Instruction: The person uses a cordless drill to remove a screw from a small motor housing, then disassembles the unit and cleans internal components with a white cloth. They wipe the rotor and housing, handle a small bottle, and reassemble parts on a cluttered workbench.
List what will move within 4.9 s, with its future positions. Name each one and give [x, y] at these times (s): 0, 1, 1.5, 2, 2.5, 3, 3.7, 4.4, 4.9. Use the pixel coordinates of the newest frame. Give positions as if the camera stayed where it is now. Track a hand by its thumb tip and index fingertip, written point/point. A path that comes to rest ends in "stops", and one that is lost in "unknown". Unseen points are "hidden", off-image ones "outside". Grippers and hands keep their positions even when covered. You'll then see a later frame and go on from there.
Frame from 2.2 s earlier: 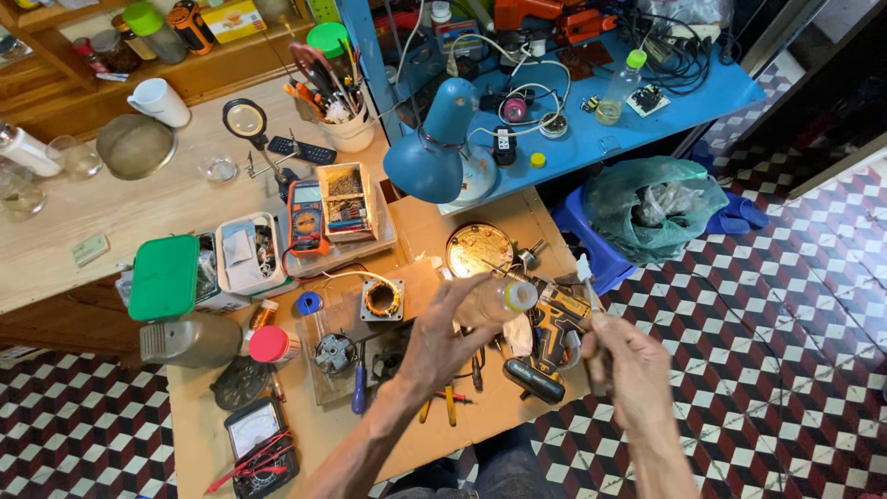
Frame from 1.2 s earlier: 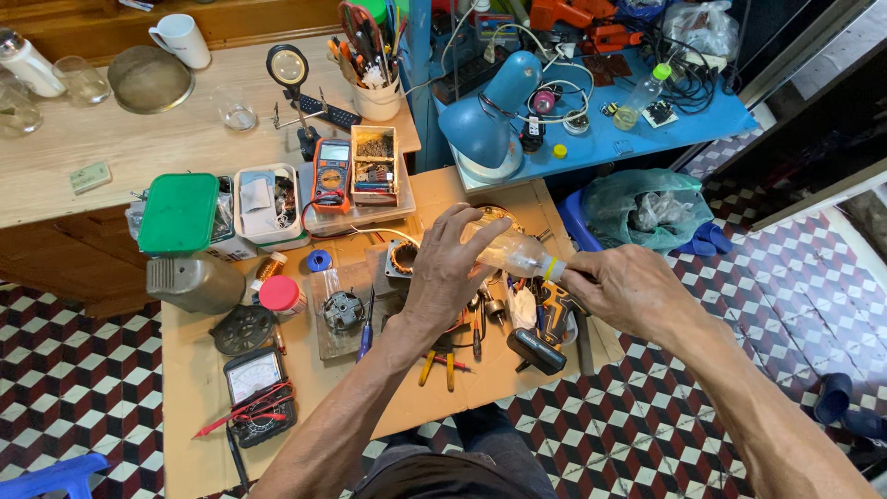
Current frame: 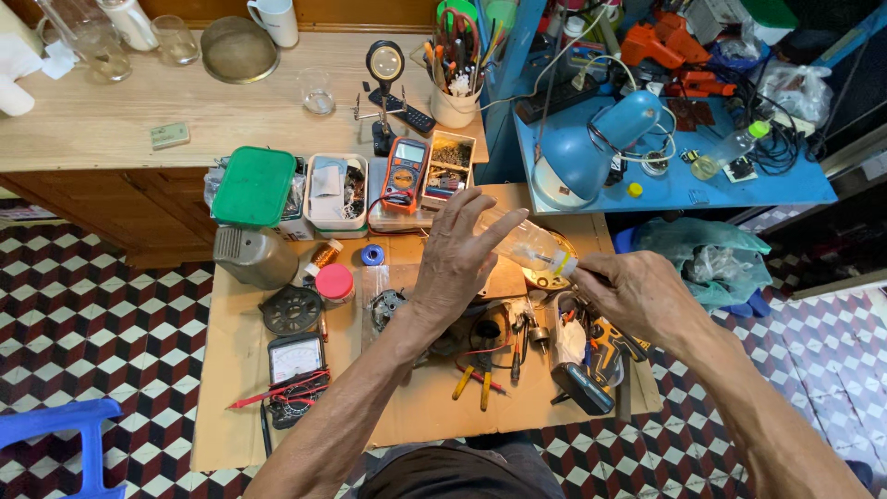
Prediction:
small clear plastic bottle with yellow neck ring: [528, 245] [430, 207] [394, 248] [402, 244] stops
metal tweezers with white cloth swab: [568, 273] [514, 210] [571, 293] [560, 325] [542, 318] [533, 363] [574, 364] [588, 356] [633, 398]
silver slotted motor end housing: [387, 309] [387, 309] [387, 309] [387, 309] [387, 309] [395, 309] [448, 313] [373, 318] [393, 304]
left hand: [489, 251]/[518, 210] [435, 231]/[418, 190] [417, 247]/[394, 229] [422, 239]/[403, 217] [345, 282]/[342, 274] [406, 326]/[383, 280] [468, 344]/[428, 287] [392, 321]/[360, 304] [415, 312]/[382, 270]
right hand: [572, 274]/[577, 274] [538, 225]/[541, 225] [589, 318]/[580, 327] [576, 349]/[567, 354] [559, 338]/[550, 342] [553, 390]/[544, 393] [593, 394]/[581, 393] [607, 381]/[599, 379] [645, 438]/[632, 435]

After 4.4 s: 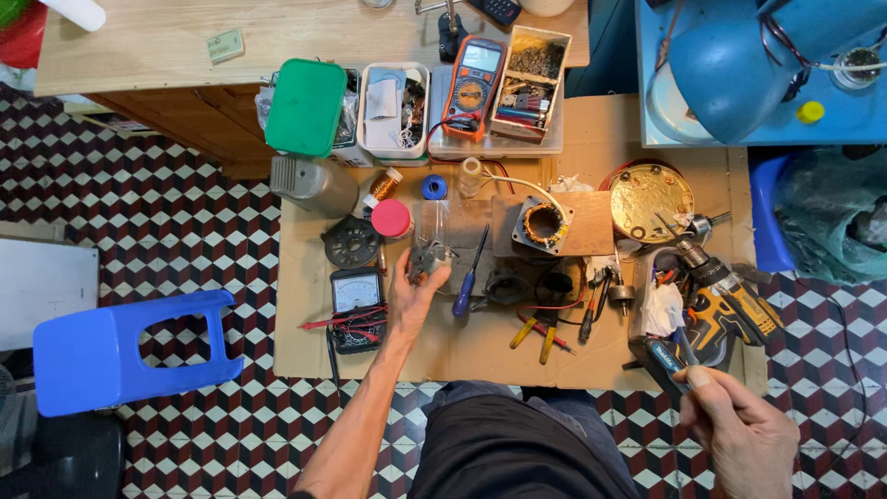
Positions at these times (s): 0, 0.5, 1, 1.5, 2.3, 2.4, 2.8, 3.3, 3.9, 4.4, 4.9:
metal tweezers with white cloth swab: [681, 341] [732, 401] [749, 357] [735, 287] [664, 267] [659, 270] [654, 300] [758, 280] [716, 214] [694, 205] [691, 208]
silver slotted motor end housing: [430, 261] [453, 245] stops
gray metal motor end bracket: [507, 287] [507, 287] [507, 287] [507, 287] [507, 287] [507, 287] [509, 276] [621, 311] [654, 203] [659, 202] [663, 209]
left hand: [447, 270]/[417, 246] [476, 258]/[441, 209] [460, 334]/[461, 319] [527, 341]/[524, 342] [468, 281]/[454, 275] [489, 285]/[468, 284] [537, 269]/[490, 257] [589, 293]/[616, 302] [624, 175]/[653, 180] [638, 174]/[645, 178] [652, 185]/[645, 195]
right hand: [701, 377]/[690, 369] [738, 452]/[720, 443] [765, 398]/[742, 392] [763, 318]/[743, 326] [695, 294]/[680, 303] [690, 297]/[676, 305] [688, 326]/[674, 330] [791, 314]/[769, 313] [749, 231]/[749, 249] [724, 224]/[735, 249] [710, 227]/[731, 243]

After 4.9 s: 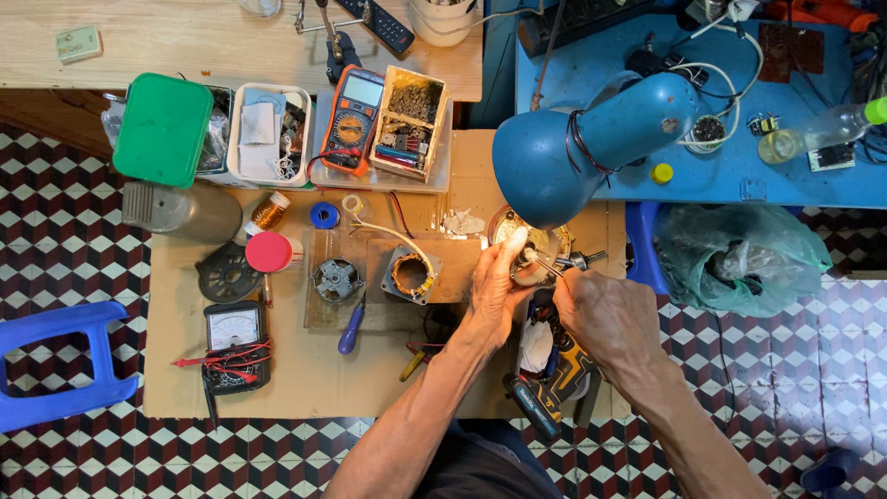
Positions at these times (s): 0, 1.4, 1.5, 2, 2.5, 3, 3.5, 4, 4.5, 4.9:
metal tweezers with white cloth swab: [547, 265] [544, 275] [540, 272] [550, 268] [571, 289] [594, 305] [544, 323] [491, 362] [475, 389] [459, 350]
silver slotted motor end housing: [335, 279] [335, 279] [335, 279] [335, 279] [335, 279] [335, 279] [335, 279] [335, 279] [339, 277] [336, 318]
gray metal motor end bracket: [531, 259] [534, 266] [532, 263] [537, 266] [526, 253] [521, 250] [396, 386] [365, 366] stops
left hand: [516, 239]/[519, 241] [529, 251]/[529, 257] [527, 245]/[525, 253] [538, 248]/[529, 248] [509, 234]/[517, 238] [490, 228]/[522, 228] [369, 376]/[389, 369] [334, 344]/[313, 341] [358, 290]/[321, 246] [280, 316]/[331, 301]
right hand: [562, 285]/[579, 301] [567, 293]/[559, 274] [570, 287]/[562, 278] [565, 275]/[561, 292] [595, 307]/[579, 316] [609, 326]/[589, 328] [561, 342]/[550, 340] [509, 384]/[499, 381] [490, 416]/[482, 411] [473, 377]/[465, 375]

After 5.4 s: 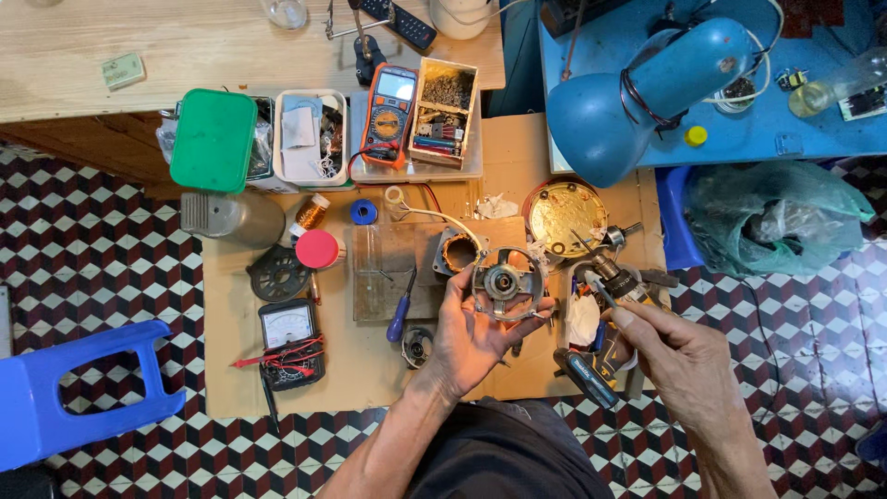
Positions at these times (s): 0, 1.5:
silver slotted motor end housing: [504, 284] [489, 263]
left hand: [467, 265]/[518, 262] [451, 246]/[500, 246]
right hand: [625, 318]/[611, 312] [609, 329]/[603, 317]

